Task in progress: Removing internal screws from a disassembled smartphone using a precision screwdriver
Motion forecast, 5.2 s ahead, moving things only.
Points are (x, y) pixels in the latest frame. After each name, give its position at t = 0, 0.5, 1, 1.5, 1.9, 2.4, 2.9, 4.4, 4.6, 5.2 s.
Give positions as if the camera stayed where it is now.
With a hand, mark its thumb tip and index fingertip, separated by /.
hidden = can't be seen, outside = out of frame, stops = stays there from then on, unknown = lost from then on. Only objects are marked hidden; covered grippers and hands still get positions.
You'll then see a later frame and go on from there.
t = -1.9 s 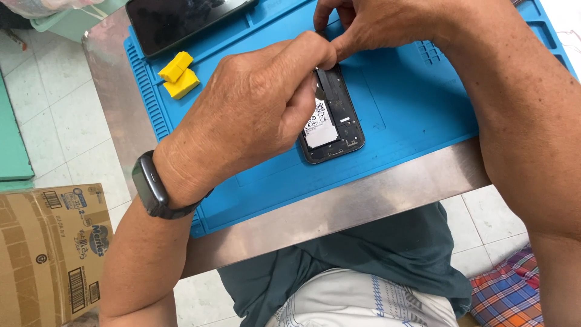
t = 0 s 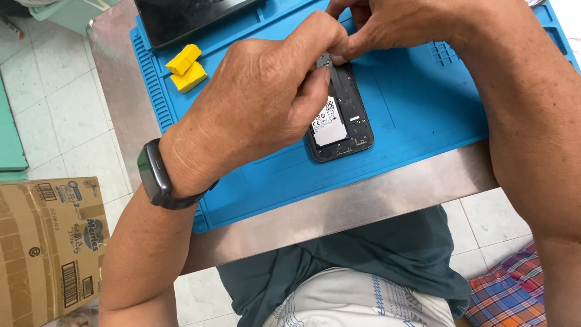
left hand: (314, 70)/(337, 54) (316, 73)/(338, 54) (337, 78)/(343, 62) (352, 79)/(345, 60) (338, 65)/(348, 58) (348, 71)/(351, 50) (358, 77)/(340, 75) (370, 117)/outside (390, 112)/outside (366, 79)/(352, 68)
right hand: (331, 60)/(330, 34) (332, 62)/(329, 31) (339, 61)/(334, 32) (342, 45)/(321, 31) (354, 35)/(329, 37) (347, 30)/(332, 38) (344, 2)/(363, 22) (350, 11)/(390, 17) (346, 6)/(389, 19) (349, 24)/(393, 22)

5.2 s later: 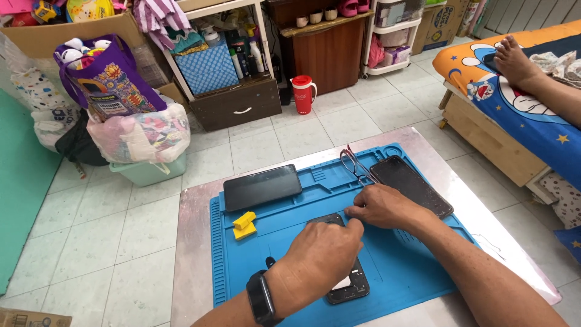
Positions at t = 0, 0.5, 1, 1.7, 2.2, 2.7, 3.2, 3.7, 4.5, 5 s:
left hand: (359, 245)/(350, 238) (341, 251)/(362, 237) (353, 242)/(358, 207) (351, 245)/(357, 232) (373, 245)/(356, 216) (350, 238)/(358, 218) (362, 240)/(362, 217) (359, 232)/(357, 216) (364, 241)/(357, 216) (369, 239)/(357, 215)

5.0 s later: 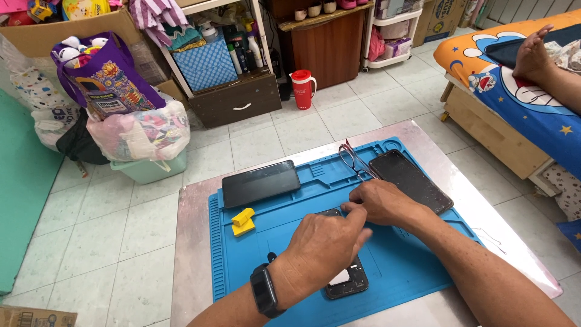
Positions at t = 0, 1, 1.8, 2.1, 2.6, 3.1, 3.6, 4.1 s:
left hand: (367, 234)/(355, 210) (350, 236)/(357, 237) (355, 242)/(364, 234) (363, 240)/(361, 220) (362, 240)/(348, 235) (354, 242)/(356, 236) (367, 236)/(357, 210) (354, 239)/(360, 231)

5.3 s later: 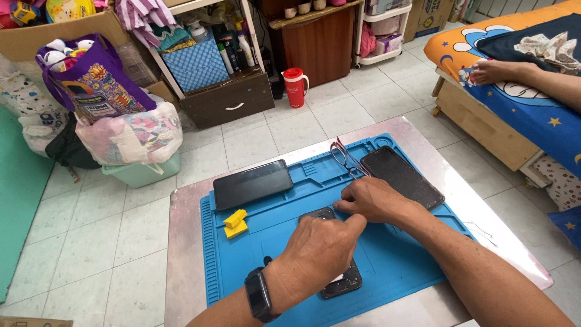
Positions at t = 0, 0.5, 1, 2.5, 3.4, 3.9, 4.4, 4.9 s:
left hand: (347, 233)/(350, 235) (348, 237)/(348, 235) (349, 237)/(349, 232) (345, 220)/(345, 211) (345, 231)/(354, 232) (352, 238)/(356, 236) (344, 233)/(347, 237) (340, 240)/(349, 240)

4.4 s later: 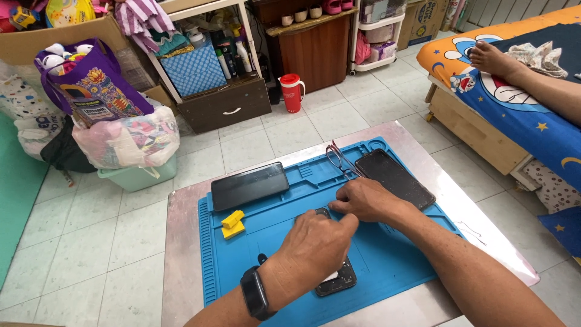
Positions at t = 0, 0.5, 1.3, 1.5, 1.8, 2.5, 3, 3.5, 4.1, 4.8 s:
left hand: (338, 232)/(341, 237) (335, 239)/(344, 239) (355, 245)/(335, 210) (356, 248)/(335, 204) (364, 266)/(340, 187) (365, 267)/(327, 218) (366, 268)/(329, 187) (364, 271)/(330, 183) (329, 240)/(340, 237) (343, 233)/(344, 243)

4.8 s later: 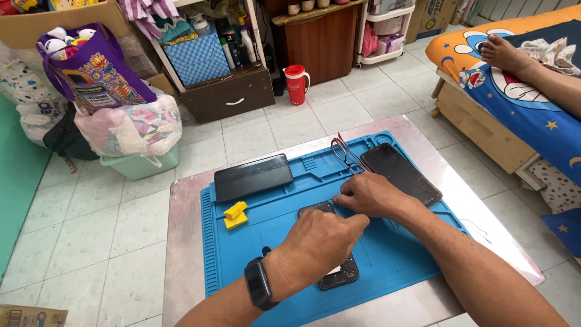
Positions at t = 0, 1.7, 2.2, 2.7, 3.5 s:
left hand: (347, 227)/(348, 237) (341, 221)/(335, 208) (339, 222)/(337, 216) (326, 242)/(338, 242) (348, 220)/(338, 198)

